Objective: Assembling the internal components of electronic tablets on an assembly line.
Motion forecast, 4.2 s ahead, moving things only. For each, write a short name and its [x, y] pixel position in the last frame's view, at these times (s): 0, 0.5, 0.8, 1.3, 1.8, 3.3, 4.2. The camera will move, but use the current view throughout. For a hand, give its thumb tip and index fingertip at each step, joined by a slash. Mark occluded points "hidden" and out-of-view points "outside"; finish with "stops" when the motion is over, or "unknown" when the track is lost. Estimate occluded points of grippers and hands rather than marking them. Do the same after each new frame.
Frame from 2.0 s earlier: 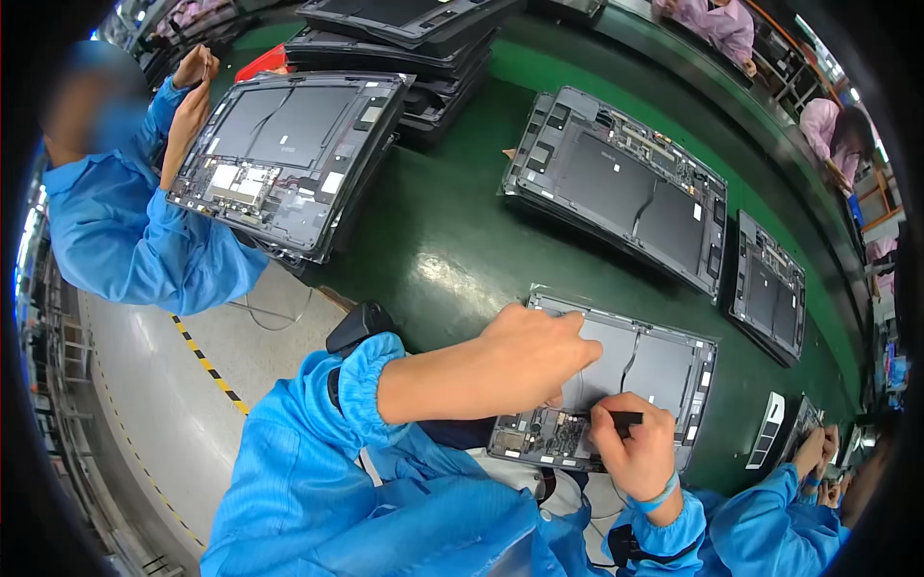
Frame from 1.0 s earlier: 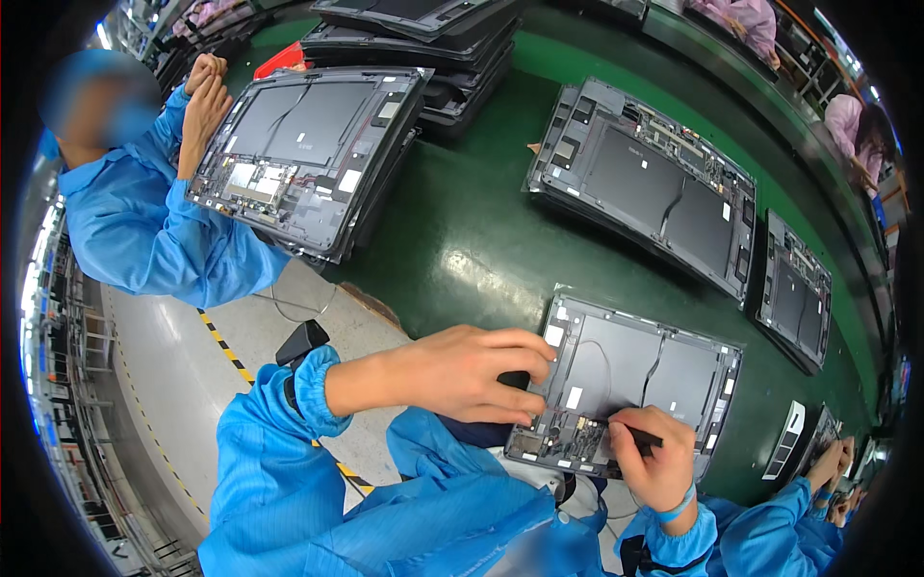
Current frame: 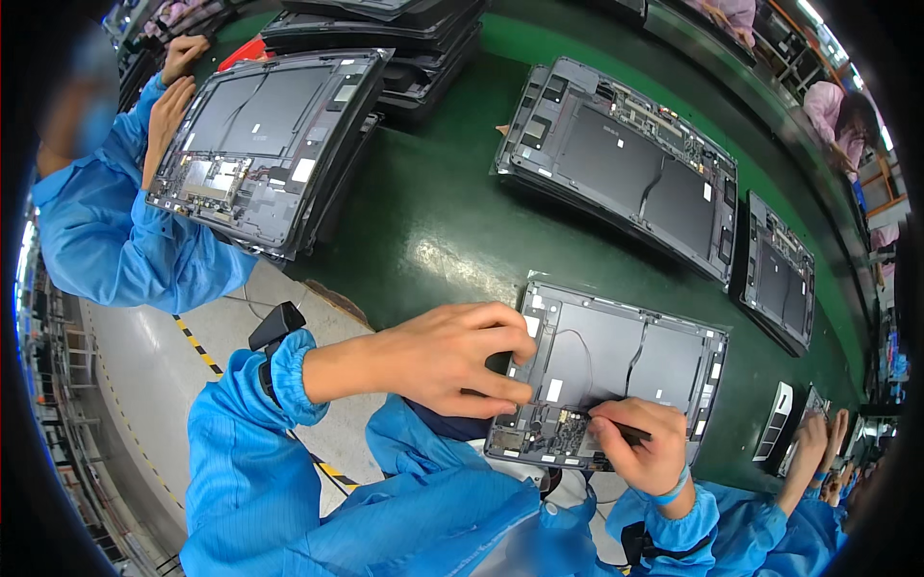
black plastic pry tool: [624, 427] [598, 454] [628, 412] [605, 326] [611, 332] [578, 324] hidden
left hand: [504, 406]/[515, 398] [509, 405]/[527, 400] [505, 403]/[525, 398] [524, 353]/[531, 332] [522, 340]/[535, 326] [527, 328]/[545, 322] [526, 322]/[549, 319]
right hand: [595, 422]/[598, 413] [591, 431]/[597, 421] [604, 407]/[604, 402] [583, 328]/[580, 319] [579, 334]/[578, 323] [593, 337]/[587, 322] [578, 331]/[587, 320]

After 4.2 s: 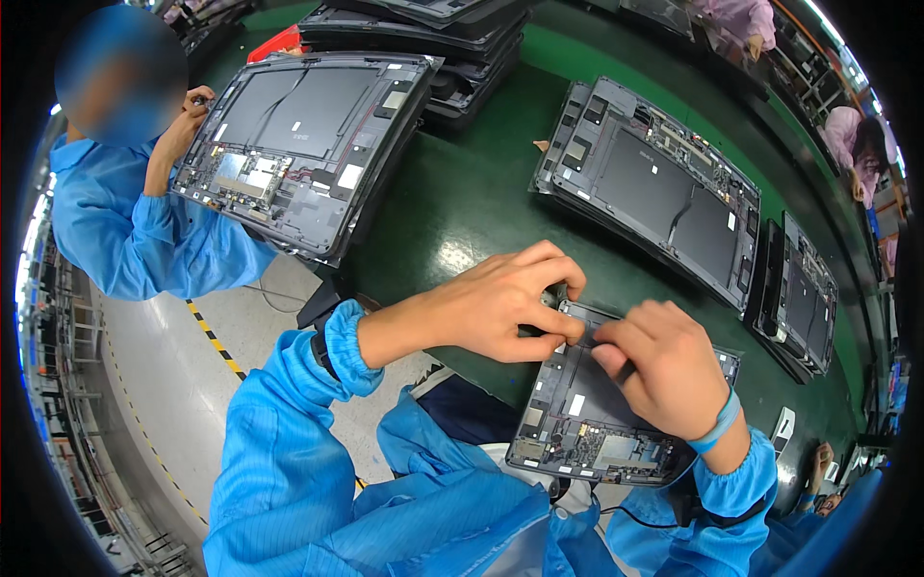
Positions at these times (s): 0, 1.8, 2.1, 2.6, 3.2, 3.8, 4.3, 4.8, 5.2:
black plastic pry tool: hidden [628, 335] [630, 340] [624, 379] [605, 396] [626, 387] [607, 420] [618, 407] [613, 416]
left hand: [549, 339]/[572, 338] [550, 341]/[568, 337] [551, 341]/[569, 336] [551, 340]/[571, 336] [547, 371]/[588, 349] [546, 366]/[583, 351] [548, 366]/[584, 350] [542, 399]/[578, 379] [538, 405]/[570, 391]
right hand: [601, 352]/[609, 342] [601, 347]/[600, 339] [600, 347]/[603, 343] [594, 360]/[600, 364] [582, 372]/[597, 387] [597, 366]/[604, 380] [582, 394]/[597, 408] [592, 391]/[600, 405] [581, 411]/[589, 421]

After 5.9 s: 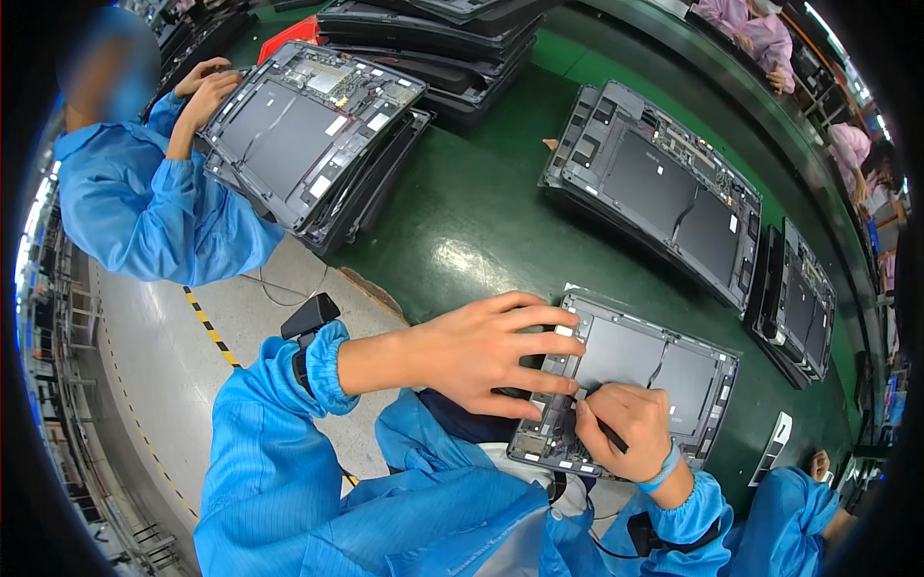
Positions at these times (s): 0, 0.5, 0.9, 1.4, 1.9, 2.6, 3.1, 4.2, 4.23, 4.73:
open gray tablet chassis: [627, 388] [627, 388] [627, 388] [627, 388] [625, 390] [497, 370] [272, 92] [282, 102] stops
open gray tablet chassis: [661, 189] [661, 189] [661, 189] [661, 189] [661, 189] [661, 189] [661, 189] [670, 230] [676, 236] [609, 379]
black plastic pry tool: [606, 430] [610, 442] [630, 455] [639, 431] hidden hidden [654, 483] hidden hidden hidden
left hand: [537, 414]/[567, 387] [524, 442]/[569, 400] [521, 427]/[564, 400] [523, 419]/[559, 409] [635, 347]/[634, 313] [435, 359]/[435, 304] [182, 129]/[176, 133] [666, 170]/[610, 157] [661, 193]/[613, 178] [601, 467]/[609, 443]
right hand: [578, 410]/[593, 421] [587, 422]/[605, 433] [607, 431]/[621, 444] [613, 419]/[623, 434] [593, 524]/[593, 513] [562, 501]/[573, 505] [643, 448]/[636, 442] [706, 266]/[677, 278] [722, 271]/[693, 273] [680, 312]/[666, 296]

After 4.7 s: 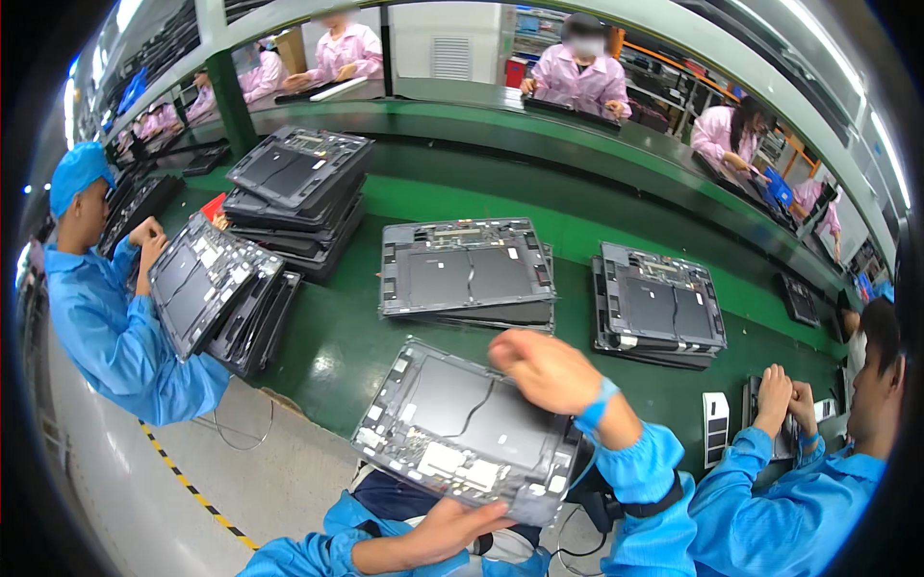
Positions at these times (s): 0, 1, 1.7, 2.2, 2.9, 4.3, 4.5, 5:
open gray tablet chassis: [469, 430] [495, 424] stops
black plastic pry tool: hidden [506, 452] [478, 453] [495, 455] [500, 453] hidden [473, 397] [465, 383]
left hand: [502, 505]/[515, 487] [453, 420]/[466, 412] [445, 448]/[442, 437] [451, 439]/[451, 423] [401, 450]/[414, 437] [412, 436]/[421, 426] [409, 422]/[417, 414] [416, 395]/[427, 382]
right hand: [499, 359]/[493, 353] [490, 450]/[486, 445] [474, 462]/[468, 447] [474, 451]/[479, 444] [478, 450]/[479, 446] [475, 393]/[479, 388] [467, 401]/[473, 392] [460, 388]/[463, 380]

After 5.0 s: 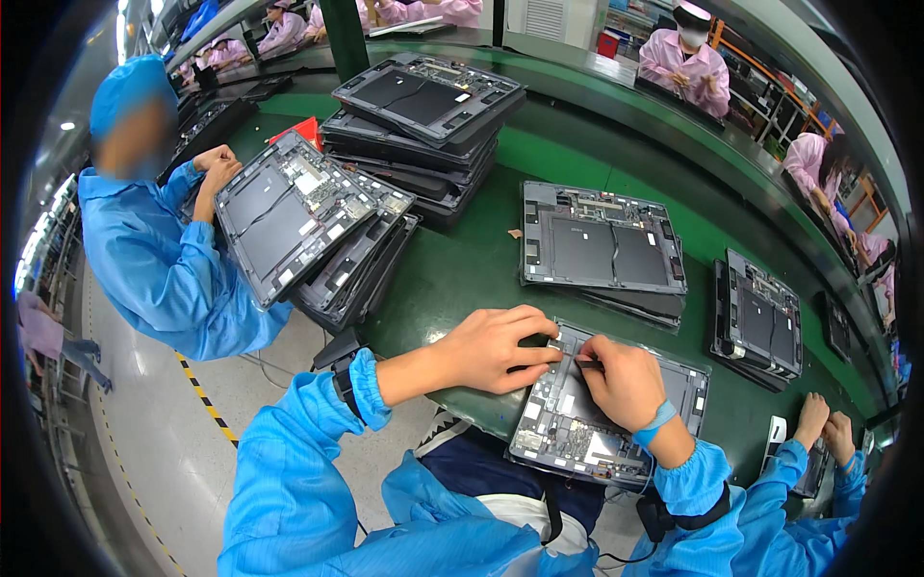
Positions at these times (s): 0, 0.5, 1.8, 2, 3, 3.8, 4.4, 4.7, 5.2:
black plastic pry tool: [589, 362] [588, 359] [603, 349] [604, 348] [600, 403] [615, 400] [605, 412] stops
left hand: [538, 368]/[556, 356] [548, 354]/[564, 347] [546, 360]/[561, 353] [546, 360]/[561, 353] [545, 359]/[562, 354] [542, 398]/[572, 379] [542, 408]/[561, 399] stops
right hand: [584, 367]/[587, 359] [592, 363]/[589, 357] [582, 357]/[581, 349] [583, 357]/[582, 349] [577, 395]/[583, 391] [584, 395]/[591, 395] [574, 409]/[580, 412] stops

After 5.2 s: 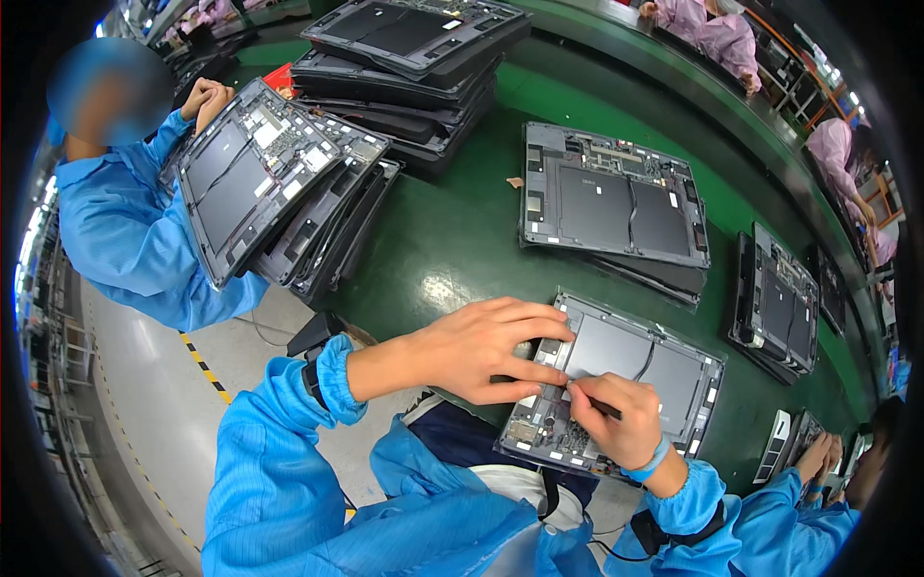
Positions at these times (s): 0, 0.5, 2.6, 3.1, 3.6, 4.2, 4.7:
open gray tablet chassis: [614, 391] [614, 391] [613, 391] [587, 389] [249, 154] [243, 165] [243, 165]
black plastic pry tool: [599, 405] [591, 415] hidden hidden hidden hidden [634, 436]
left hand: [534, 390]/[558, 383] [517, 426]/[550, 405] [596, 338]/[611, 298] [587, 424]/[587, 377] [190, 197]/[207, 173] [621, 160]/[619, 120] [596, 175]/[554, 155]
right hand: [569, 394]/[577, 393] [563, 409]/[573, 406] [671, 468]/[668, 459] unknown

